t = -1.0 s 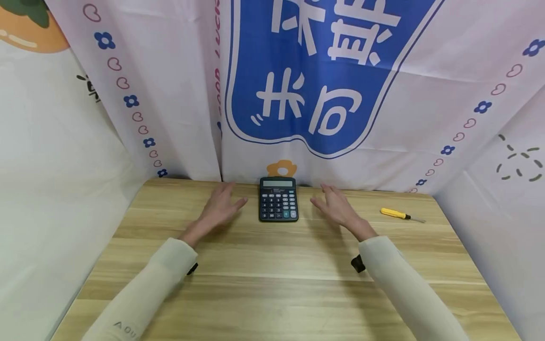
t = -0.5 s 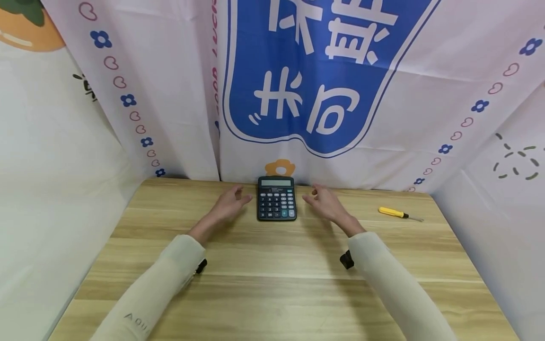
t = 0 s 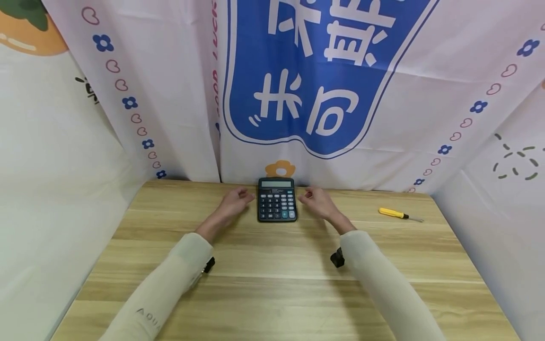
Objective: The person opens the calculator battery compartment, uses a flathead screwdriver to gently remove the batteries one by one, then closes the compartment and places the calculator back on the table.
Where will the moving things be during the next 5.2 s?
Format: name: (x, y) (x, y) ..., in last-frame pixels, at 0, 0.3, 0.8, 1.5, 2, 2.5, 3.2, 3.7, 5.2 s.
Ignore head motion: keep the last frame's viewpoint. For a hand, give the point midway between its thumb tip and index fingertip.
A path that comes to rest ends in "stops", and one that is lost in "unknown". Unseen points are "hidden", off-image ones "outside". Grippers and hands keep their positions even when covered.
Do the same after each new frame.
black desktop calculator: (278, 200) (278, 200) (276, 200) (277, 200) (278, 202) (280, 207) (283, 213) (285, 218) (284, 220)
left hand: (243, 192) (248, 192) (252, 194) (254, 198) (256, 201) (257, 205) (259, 212) (261, 216) (262, 219)
right hand: (294, 193) (291, 194) (283, 196) (282, 199) (284, 202) (288, 206) (292, 212) (293, 216) (296, 210)

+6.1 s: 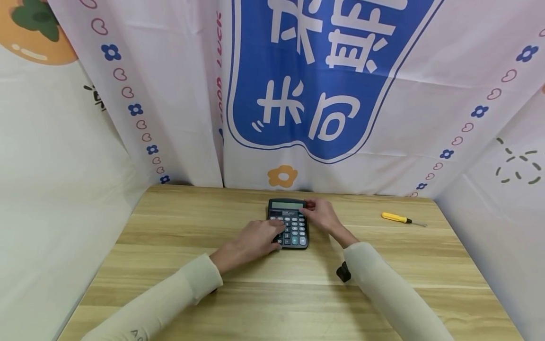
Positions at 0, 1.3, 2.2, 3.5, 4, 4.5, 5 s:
black desktop calculator: (288, 224) (289, 224) (289, 217) (288, 197) (286, 197) (287, 199) (289, 210)
left hand: (276, 236) (278, 238) (275, 225) (271, 205) (271, 202) (269, 204) (270, 209)
right hand: (294, 205) (292, 205) (296, 203) (299, 185) (296, 186) (297, 185) (291, 189)

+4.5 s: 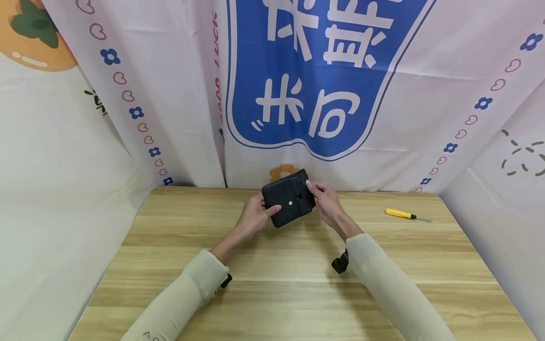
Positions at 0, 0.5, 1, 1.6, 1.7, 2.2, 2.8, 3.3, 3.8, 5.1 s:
black desktop calculator: (289, 198) (291, 208) (293, 213) (292, 218) (292, 219) (291, 222) (290, 225) stops
left hand: (271, 203) (271, 208) (275, 214) (274, 223) (274, 224) (271, 230) (268, 232) stops
right hand: (298, 183) (293, 187) (288, 189) (282, 193) (281, 194) (278, 199) (279, 200) (280, 202) stops

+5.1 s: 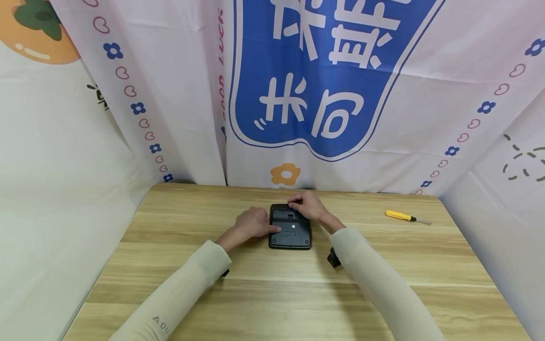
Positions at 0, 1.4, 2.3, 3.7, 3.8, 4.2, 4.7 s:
left hand: (265, 230) (277, 218) unknown
right hand: (281, 204) (280, 214) stops

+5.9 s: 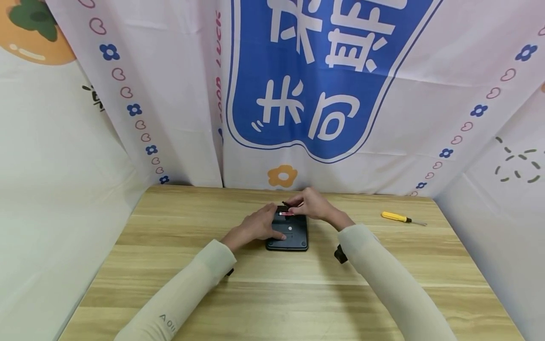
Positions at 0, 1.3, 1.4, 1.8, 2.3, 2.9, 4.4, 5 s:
small black battery cover: (288, 204) (303, 197) (304, 197) (311, 195) (324, 194) (339, 194) (358, 192) (357, 193)
right hand: (280, 207) (296, 194) (297, 194) (305, 192) (318, 191) (332, 190) (349, 190) (348, 197)

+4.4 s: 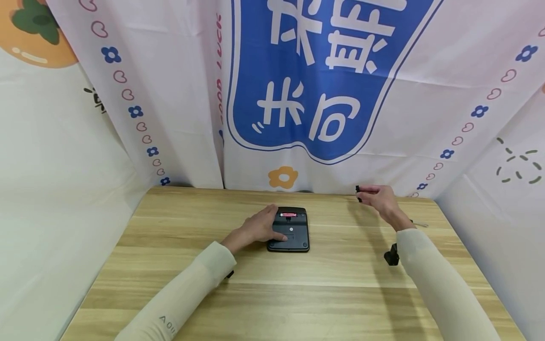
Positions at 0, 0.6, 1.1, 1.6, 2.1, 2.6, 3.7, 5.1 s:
right hand: (350, 191) (349, 198) (346, 200) (345, 202) (345, 202) (345, 203) (363, 201) (372, 210)

